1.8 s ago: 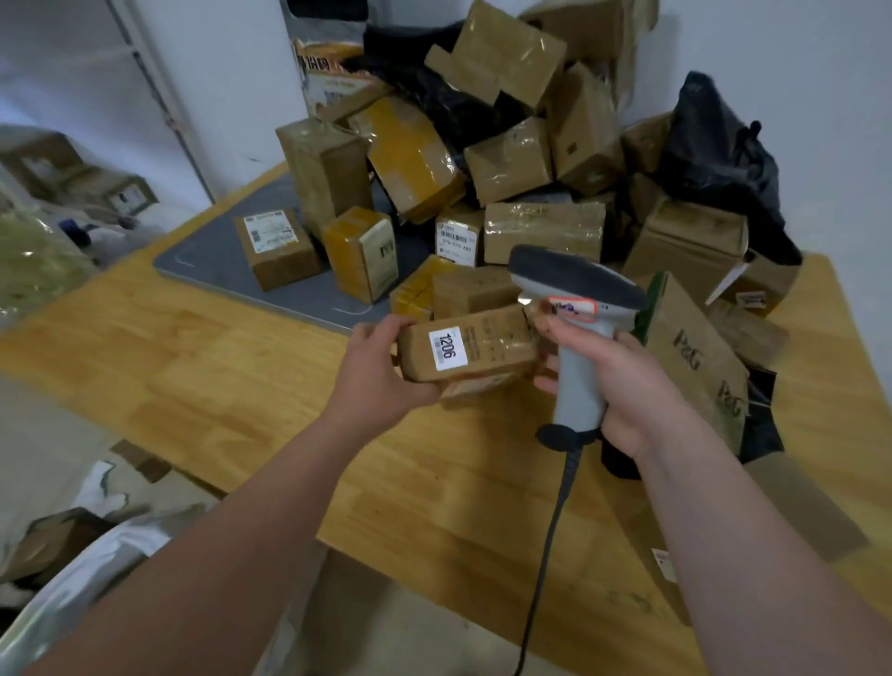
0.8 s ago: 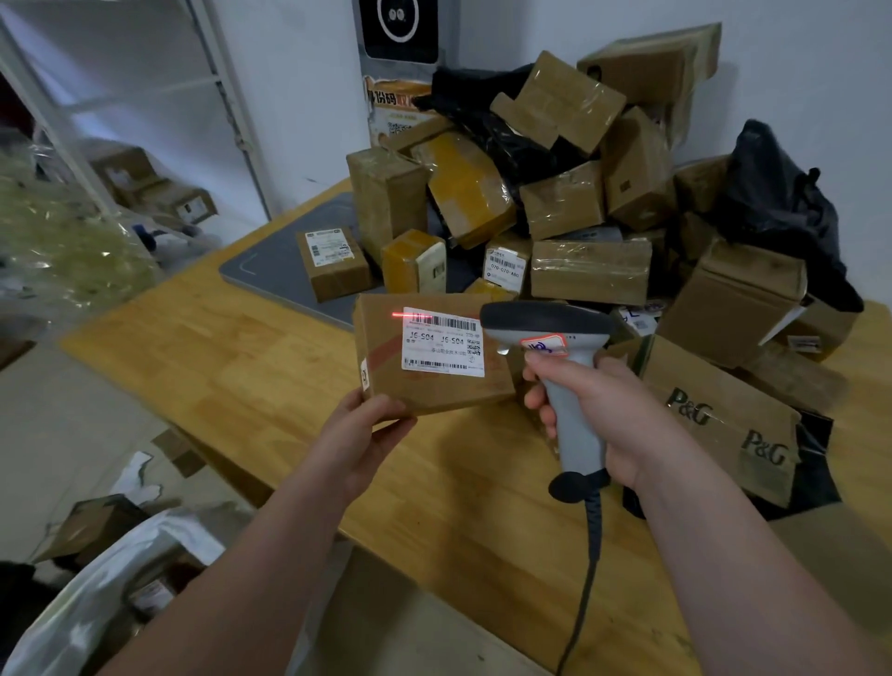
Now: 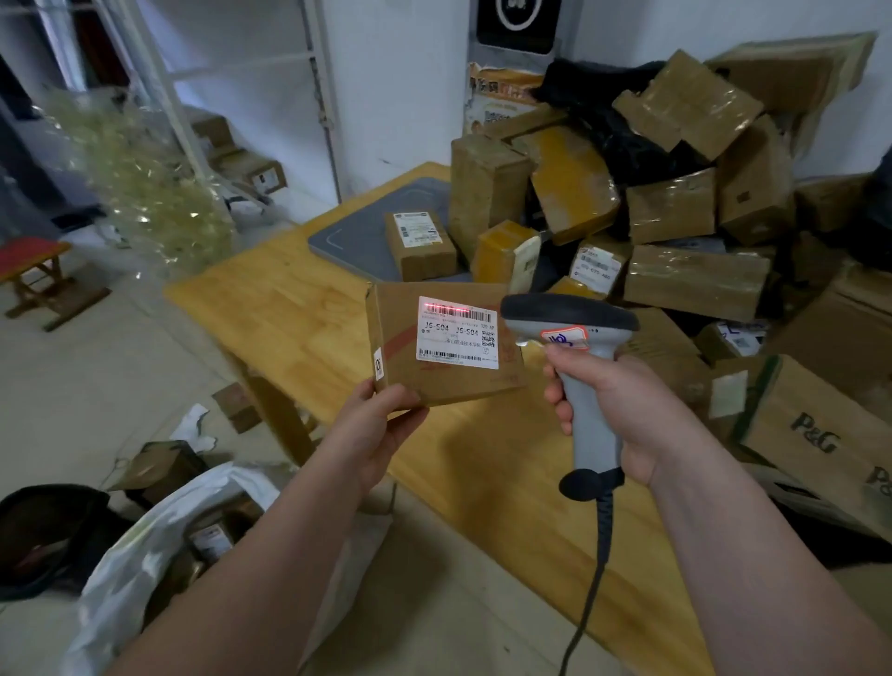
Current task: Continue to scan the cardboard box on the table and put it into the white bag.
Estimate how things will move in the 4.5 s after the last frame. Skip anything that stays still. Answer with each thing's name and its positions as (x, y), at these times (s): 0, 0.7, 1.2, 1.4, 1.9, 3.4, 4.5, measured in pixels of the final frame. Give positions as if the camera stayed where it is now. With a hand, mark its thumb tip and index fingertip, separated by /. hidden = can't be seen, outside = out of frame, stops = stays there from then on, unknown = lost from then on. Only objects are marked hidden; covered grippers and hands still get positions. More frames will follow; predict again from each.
gray handheld barcode scanner: (583, 379) (236, 493) (264, 486) (327, 442) (664, 399) (805, 394) (747, 396)
cardboard box with 1206 sticker: (446, 343) (111, 529) (162, 572) (188, 576) stops
P&G cardboard box with green tape: (822, 443) (822, 443) (822, 443) (822, 443) (822, 443) (675, 378) (554, 375)
left hand: (417, 398)/(412, 375) (84, 563)/(58, 550) (163, 522)/(168, 517) (243, 440)/(245, 430) (554, 381)/(548, 367) (622, 354)/(604, 336) (489, 408)/(466, 320)
right hand: (537, 349)/(540, 373) (198, 476)/(206, 490) (227, 470)/(237, 482) (294, 426)/(297, 437) (623, 371)/(625, 381) (787, 357)/(785, 361) (692, 369)/(687, 368)

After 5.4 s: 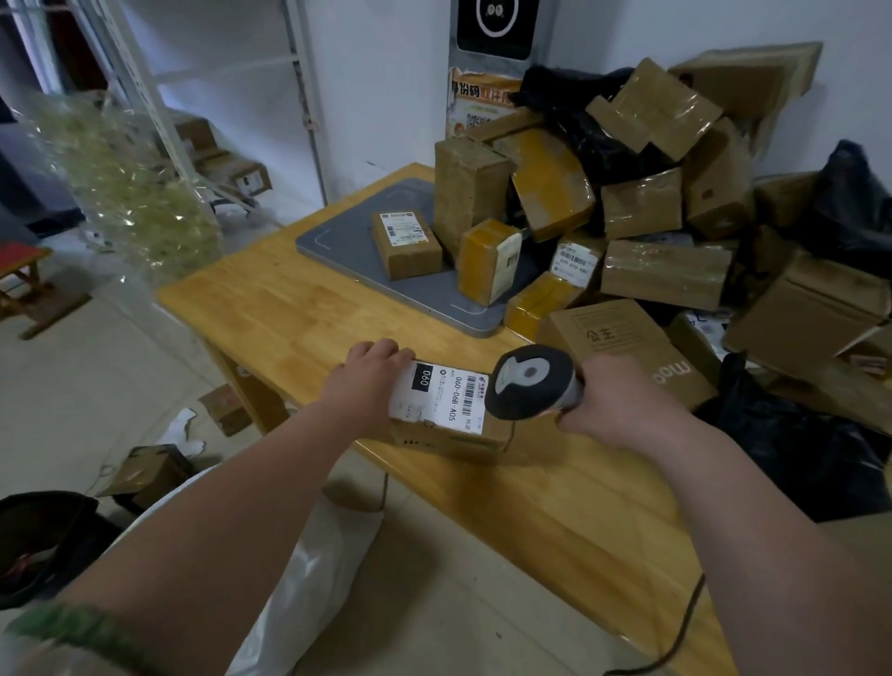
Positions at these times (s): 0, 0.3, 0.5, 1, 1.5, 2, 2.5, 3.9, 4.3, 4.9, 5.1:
gray handheld barcode scanner: (541, 386) (510, 392) (481, 394) (337, 417) (216, 515) (256, 513) (374, 409) (742, 426) (746, 435) (683, 453) (687, 461)
P&G cardboard box with green tape: (439, 408) (412, 401) (386, 403) (274, 434) (166, 560) (238, 584) (249, 582) stops
small patterned moony cardboard box: (672, 376) (672, 376) (672, 376) (672, 376) (672, 376) (672, 376) (672, 376) (610, 402) (609, 409) (557, 423) (559, 423)
left hand: (400, 415)/(411, 346) (361, 403)/(387, 333) (331, 407)/(356, 335) (215, 458)/(217, 380) (116, 594)/(89, 549) (189, 583)/(191, 555) (308, 412)/(320, 402) (595, 389)/(562, 350) (597, 409)/(570, 375) (549, 467)/(515, 397) (551, 457)/(523, 397)
right hand: (559, 421)/(567, 408) (536, 428)/(542, 416) (508, 430)/(511, 421) (367, 459)/(366, 447) (245, 541)/(234, 534) (270, 539)/(264, 533) (368, 439)/(372, 437) (704, 408)/(713, 403) (704, 417)/(707, 411) (644, 444)/(649, 455) (643, 445)/(650, 462)

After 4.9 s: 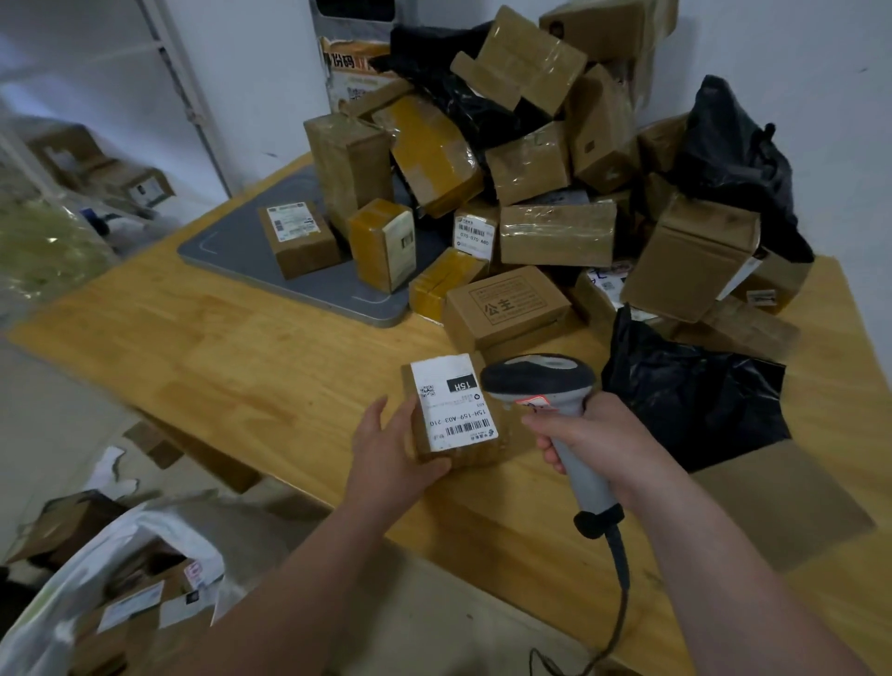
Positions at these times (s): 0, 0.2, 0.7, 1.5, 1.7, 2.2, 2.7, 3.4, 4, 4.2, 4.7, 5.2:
gray handheld barcode scanner: (560, 424) (562, 432) (568, 437) (476, 411) (351, 417) (56, 535) (177, 545) (206, 523) (161, 487) (243, 439) (724, 478) (875, 586)
small patterned moony cardboard box: (452, 408) (454, 408) (457, 408) (403, 408) (290, 429) outside (80, 587) (178, 562) (186, 561) stops
flat cardboard box with red-marked label: (780, 505) (780, 505) (780, 505) (780, 505) (780, 505) (780, 505) (780, 505) (780, 505) (780, 505) (780, 505) (780, 505) (742, 503)
large white woven bag: (139, 592) (139, 592) (139, 592) (139, 592) (139, 592) (139, 592) (139, 592) (97, 603) (130, 597) stops
left hand: (446, 457)/(407, 388) (447, 446)/(416, 387) (456, 444)/(419, 387) (411, 442)/(381, 403) (304, 429)/(273, 416) outside (96, 591)/(65, 587) (156, 572)/(166, 553) (112, 505)/(125, 493) (171, 446)/(183, 439) (559, 443)/(565, 424) (748, 587)/(715, 466)
right hand: (522, 421)/(528, 432) (517, 423)/(529, 438) (518, 428)/(533, 439) (436, 397)/(443, 392) (308, 406)/(317, 397) outside/(37, 532) (148, 546)/(171, 540) (191, 526)/(196, 525) (132, 493)/(137, 498) (212, 443)/(219, 457) (681, 439)/(693, 454) (834, 534)/(864, 543)

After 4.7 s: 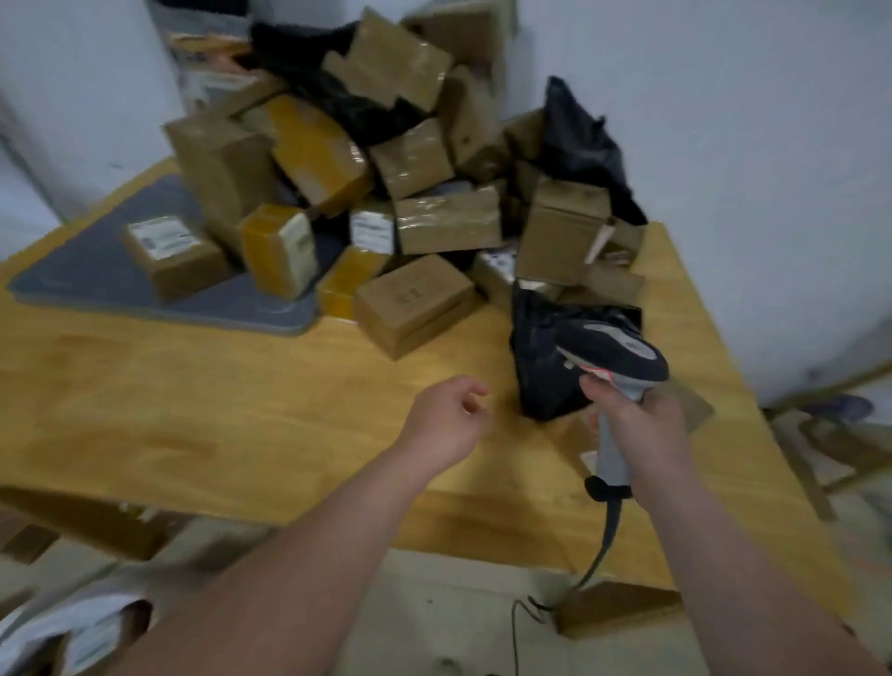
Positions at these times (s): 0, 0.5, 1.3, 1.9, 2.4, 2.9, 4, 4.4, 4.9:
gray handheld barcode scanner: (615, 394) (719, 447) (475, 422) (469, 429) (439, 423) (429, 405) (182, 449) outside outside
flat cardboard box with red-marked label: (669, 415) (658, 417) (377, 431) (346, 428) (342, 429) (347, 430) (90, 493) outside outside
left hand: (488, 402)/(489, 385) (645, 479)/(607, 393) (348, 444)/(296, 431) (335, 462)/(307, 452) (351, 471)/(311, 424) (350, 470)/(313, 429) (86, 562)/(131, 540) outside outside
right hand: (581, 373)/(591, 382) (690, 420)/(708, 419) (446, 405)/(453, 402) (434, 410)/(438, 407) (388, 411)/(406, 427) (384, 389)/(399, 408) (121, 451)/(136, 453) outside outside

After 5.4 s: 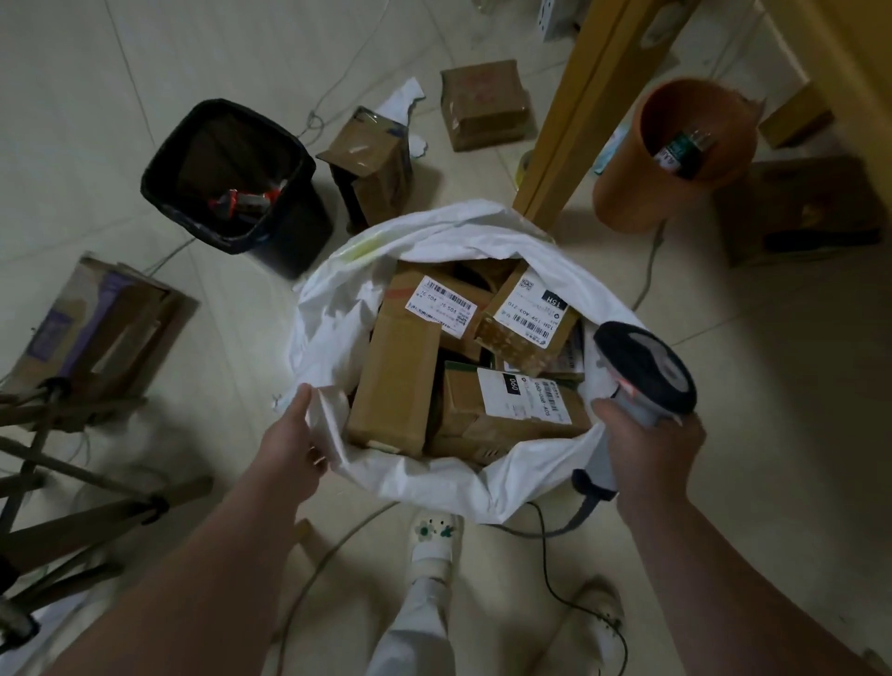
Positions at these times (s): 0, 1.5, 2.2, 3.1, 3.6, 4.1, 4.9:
gray handheld barcode scanner: (634, 394) (633, 441) (718, 361) (694, 423) (620, 279) (594, 308) (789, 411)
large white woven bag: (453, 362) (468, 410) (491, 404) (437, 412) (431, 364) (427, 368) (426, 384)
left hand: (315, 382)/(322, 408) (401, 415)/(400, 426) (306, 387)/(346, 374) (210, 425)/(188, 393) (345, 300)/(357, 274) (342, 287)/(341, 286) (108, 223)/(129, 258)
right hand: (594, 398)/(622, 390) (597, 452)/(591, 445) (674, 402)/(696, 388) (662, 459)/(671, 457) (589, 306)/(602, 301) (563, 324)/(579, 325) (724, 446)/(752, 451)

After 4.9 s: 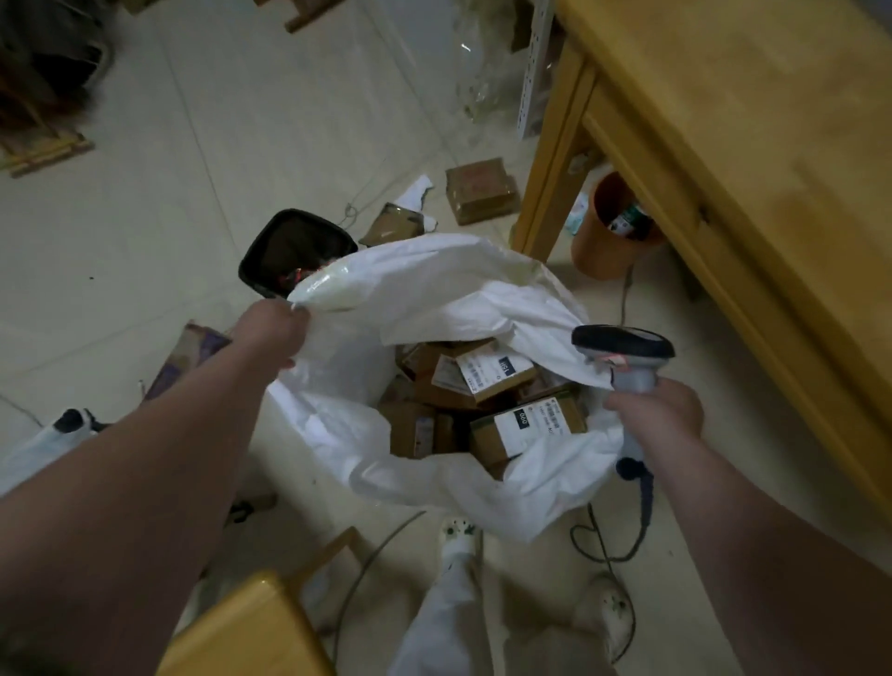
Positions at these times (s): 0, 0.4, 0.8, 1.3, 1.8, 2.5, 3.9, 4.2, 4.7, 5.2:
gray handheld barcode scanner: (630, 379) (626, 405) (607, 402) (643, 385) (888, 379) hidden hidden hidden hidden hidden
large white woven bag: (446, 383) (458, 398) (451, 414) (449, 393) (613, 351) stops
left hand: (298, 307)/(297, 322) (313, 360)/(310, 336) (314, 374)/(318, 357) (354, 368)/(332, 306) (535, 296)/(517, 262) outside outside outside outside outside
right hand: (603, 401)/(614, 401) (604, 428)/(615, 423) (581, 422)/(591, 412) (611, 395)/(623, 385) (815, 399)/(823, 380) unknown

